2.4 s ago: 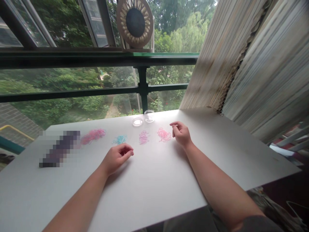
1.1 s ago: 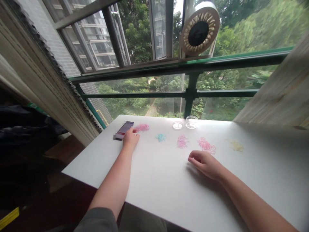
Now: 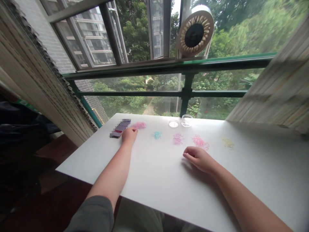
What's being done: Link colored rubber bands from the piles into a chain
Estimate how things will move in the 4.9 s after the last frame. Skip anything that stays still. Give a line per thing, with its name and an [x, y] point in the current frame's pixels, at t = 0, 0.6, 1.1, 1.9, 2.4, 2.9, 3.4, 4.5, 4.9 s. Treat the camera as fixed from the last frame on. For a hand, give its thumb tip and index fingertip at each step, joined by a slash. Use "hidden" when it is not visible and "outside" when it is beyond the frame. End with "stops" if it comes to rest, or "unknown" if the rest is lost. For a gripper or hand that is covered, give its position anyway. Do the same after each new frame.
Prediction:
left hand: [137, 131]/[137, 131] [137, 130]/[137, 131] [134, 128]/[135, 128] [181, 146]/[181, 149] [182, 149]/[180, 153] [180, 147]/[181, 152] [180, 148]/[181, 151] stops
right hand: [184, 155]/[186, 159] [184, 154]/[186, 158] [185, 154]/[186, 157] [184, 150]/[183, 148] [184, 150]/[185, 151] stops

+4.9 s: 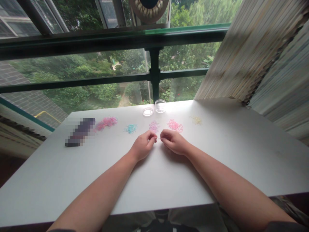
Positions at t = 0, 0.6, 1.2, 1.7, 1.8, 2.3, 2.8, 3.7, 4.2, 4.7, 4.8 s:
left hand: [156, 138]/[157, 139] [155, 139]/[156, 140] [149, 130]/[149, 130] [149, 133]/[150, 132] [149, 133]/[150, 132] [149, 133]/[150, 132] [146, 133]/[147, 132] [113, 136]/[104, 133] [112, 136]/[103, 134] [129, 133]/[130, 129] [142, 138]/[144, 136]
right hand: [163, 140]/[163, 142] [164, 142]/[164, 142] [164, 141]/[164, 142] [164, 142]/[164, 142] [164, 142]/[163, 142] [160, 146]/[157, 144] [162, 144]/[157, 137] stops

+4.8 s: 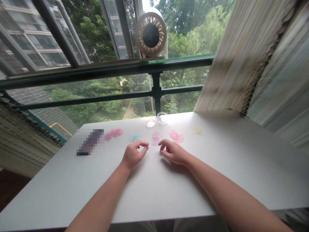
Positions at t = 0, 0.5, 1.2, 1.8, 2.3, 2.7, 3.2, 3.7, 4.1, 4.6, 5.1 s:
yellow rubber band: hidden [158, 150] [158, 152] [158, 152] [158, 153] [158, 153] [158, 153] [158, 152] [158, 153] [158, 154] [175, 135]
left hand: [146, 147]/[147, 146] [155, 153]/[157, 152] [155, 153]/[157, 152] [155, 153]/[156, 151] [154, 153]/[156, 152] [153, 154]/[156, 154] [153, 155]/[157, 156] [156, 154]/[156, 154] [155, 153]/[154, 153] [155, 155]/[154, 156] [151, 151]/[149, 152]
right hand: [163, 153]/[159, 147] [162, 154]/[158, 151] [161, 153]/[160, 154] [162, 153]/[161, 154] [162, 154]/[161, 154] [162, 154]/[161, 155] [162, 155]/[160, 155] [162, 153]/[160, 155] [161, 154]/[160, 155] [161, 154]/[160, 156] [178, 137]/[176, 137]

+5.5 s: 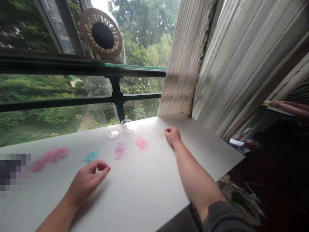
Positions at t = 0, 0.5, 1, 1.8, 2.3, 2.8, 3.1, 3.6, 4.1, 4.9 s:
left hand: [110, 169]/[106, 170] [110, 170]/[107, 171] [111, 170]/[107, 171] [111, 171]/[109, 174] [107, 173]/[108, 173] [71, 169]/[59, 166] [71, 169]/[57, 166] [63, 169]/[53, 163] [61, 172]/[62, 171] [117, 167]/[118, 170]
right hand: [167, 132]/[165, 133] [166, 134]/[164, 134] [166, 134]/[164, 133] [132, 158]/[129, 160] [136, 158]/[147, 159] [135, 160]/[146, 159] [134, 160]/[145, 159] [134, 161]/[145, 159] [134, 162]/[145, 160] [128, 173]/[129, 172]

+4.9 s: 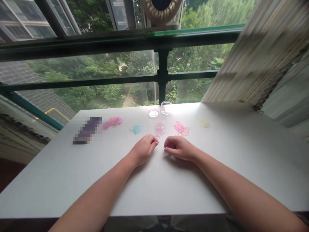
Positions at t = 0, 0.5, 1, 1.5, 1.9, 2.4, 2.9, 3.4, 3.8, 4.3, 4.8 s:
left hand: [157, 142]/[157, 145] [159, 144]/[158, 148] [160, 146]/[158, 150] [160, 146]/[160, 149] [160, 145]/[162, 146] [161, 146]/[163, 146] [159, 147]/[160, 148] [159, 147]/[160, 148] [159, 145]/[159, 145] stops

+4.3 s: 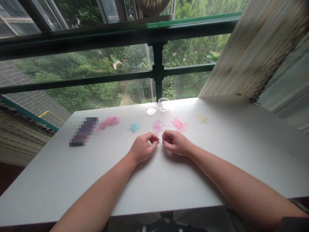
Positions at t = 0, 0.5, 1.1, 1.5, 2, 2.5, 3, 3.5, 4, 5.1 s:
purple rubber band: [161, 142] [160, 142] [160, 142] [160, 142] [160, 143] [161, 143] [161, 141] [165, 135] [163, 132] hidden
right hand: [165, 144]/[165, 144] [163, 144]/[163, 144] [163, 143]/[163, 143] [163, 144]/[163, 143] [162, 144]/[163, 145] [163, 143]/[162, 144] [165, 143]/[164, 144] [168, 136]/[166, 138] [166, 133]/[164, 134] [169, 133]/[167, 133]

